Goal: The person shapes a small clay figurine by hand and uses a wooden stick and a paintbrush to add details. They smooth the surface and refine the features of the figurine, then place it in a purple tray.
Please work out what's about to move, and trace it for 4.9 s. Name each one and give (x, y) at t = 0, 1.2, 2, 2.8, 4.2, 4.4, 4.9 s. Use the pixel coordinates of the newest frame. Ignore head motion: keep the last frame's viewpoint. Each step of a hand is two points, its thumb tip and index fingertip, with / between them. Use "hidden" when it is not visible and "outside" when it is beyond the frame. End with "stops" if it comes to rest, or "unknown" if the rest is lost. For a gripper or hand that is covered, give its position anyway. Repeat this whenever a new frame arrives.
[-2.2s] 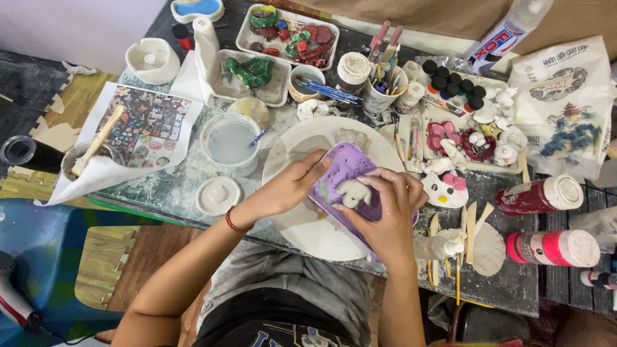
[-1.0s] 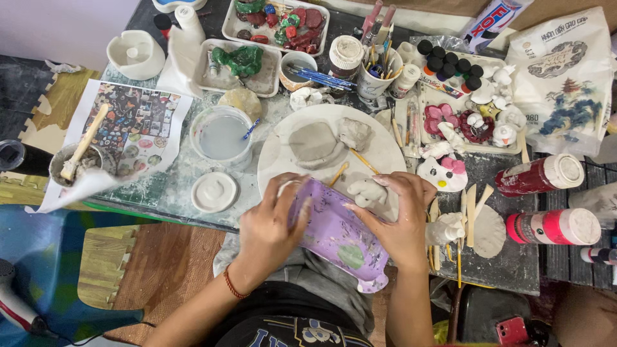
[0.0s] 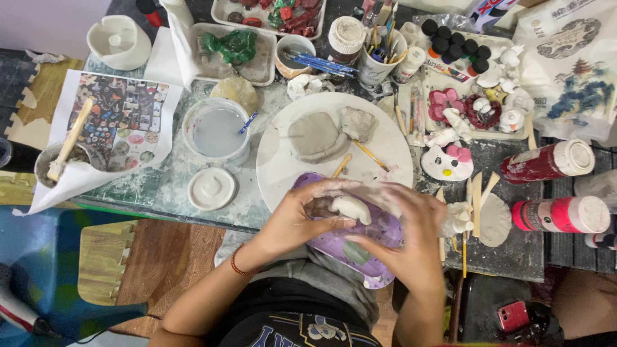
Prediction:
purple plastic tray: (345, 229) (341, 205) (343, 206) (343, 205) (341, 209) (378, 205) (334, 251)
small clay dog figurine: (351, 208) (343, 207) (352, 207) (358, 209) (325, 201) (296, 184) (289, 190)
left hand: (348, 227)/(356, 187) (338, 229)/(353, 186) (349, 227)/(353, 189) (347, 228)/(360, 192) (328, 224)/(326, 178) (304, 211)/(293, 162) (295, 217)/(283, 166)
right hand: (350, 242)/(383, 193) (369, 246)/(388, 208) (394, 227)/(402, 228) (382, 224)/(389, 223) (382, 195)/(385, 182) (435, 197)/(433, 188) (374, 225)/(373, 217)

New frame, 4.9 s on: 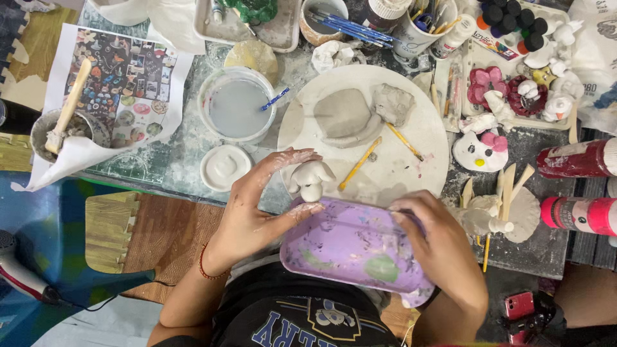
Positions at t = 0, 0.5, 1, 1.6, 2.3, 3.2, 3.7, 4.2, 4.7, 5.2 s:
purple plastic tray: (355, 245) (350, 205) (343, 202) stops
small clay dog figurine: (310, 179) (323, 177) (343, 198) stops
rough lump of grey clay: (392, 104) (392, 104) (392, 104) (392, 104) (392, 104) (397, 106) (415, 108) (426, 149) (417, 171) (433, 161)
left hand: (317, 212)/(306, 154) (327, 207)/(324, 156) (334, 223)/(355, 169) (336, 163)/(344, 129) (367, 157)/(377, 151) (360, 140)/(363, 133) (360, 142)/(369, 128) (381, 171)/(371, 138) (401, 186)/(391, 164) (386, 152)/(385, 147)
right hand: (399, 216)/(398, 207) (389, 181)/(393, 165) (377, 163)/(385, 150) (400, 161)/(404, 156) (412, 127)/(410, 109) (400, 89)/(403, 86) (395, 113)/(419, 84) (452, 144)/(449, 118) (429, 158)/(423, 148) (462, 134)/(434, 136)

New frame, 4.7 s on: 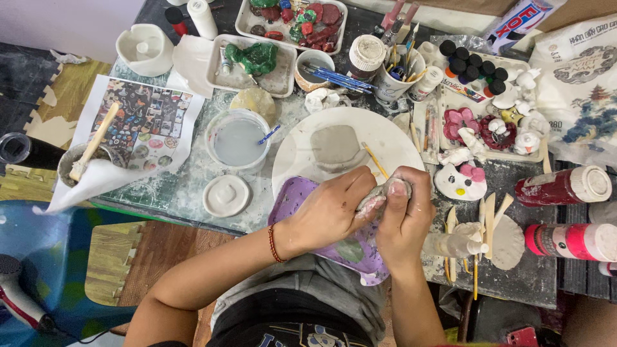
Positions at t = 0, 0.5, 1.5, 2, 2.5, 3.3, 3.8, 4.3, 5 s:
rough lump of grey clay: (390, 193) (405, 187) (409, 157) (409, 157) (409, 153) (408, 149) (391, 149) stops
small piece of grey clay: hidden (365, 185) (384, 190) (415, 193) (433, 171) (389, 161) (382, 196) (313, 194) (310, 158)
left hand: (380, 207)/(371, 189) (365, 178)/(365, 176) (385, 189)/(388, 182) (412, 192)/(404, 180) (427, 161)/(414, 151) (390, 143)/(386, 169) (358, 185)/(361, 187) (313, 199)/(313, 194) (247, 176)/(247, 146)
right hand: (399, 183)/(396, 177) (426, 166)/(406, 168) (391, 202)/(386, 203) (426, 190)/(405, 196) (454, 172)/(430, 185) (417, 151)/(428, 152) (390, 195)/(394, 181) (314, 202)/(321, 193) (308, 162)/(314, 143)

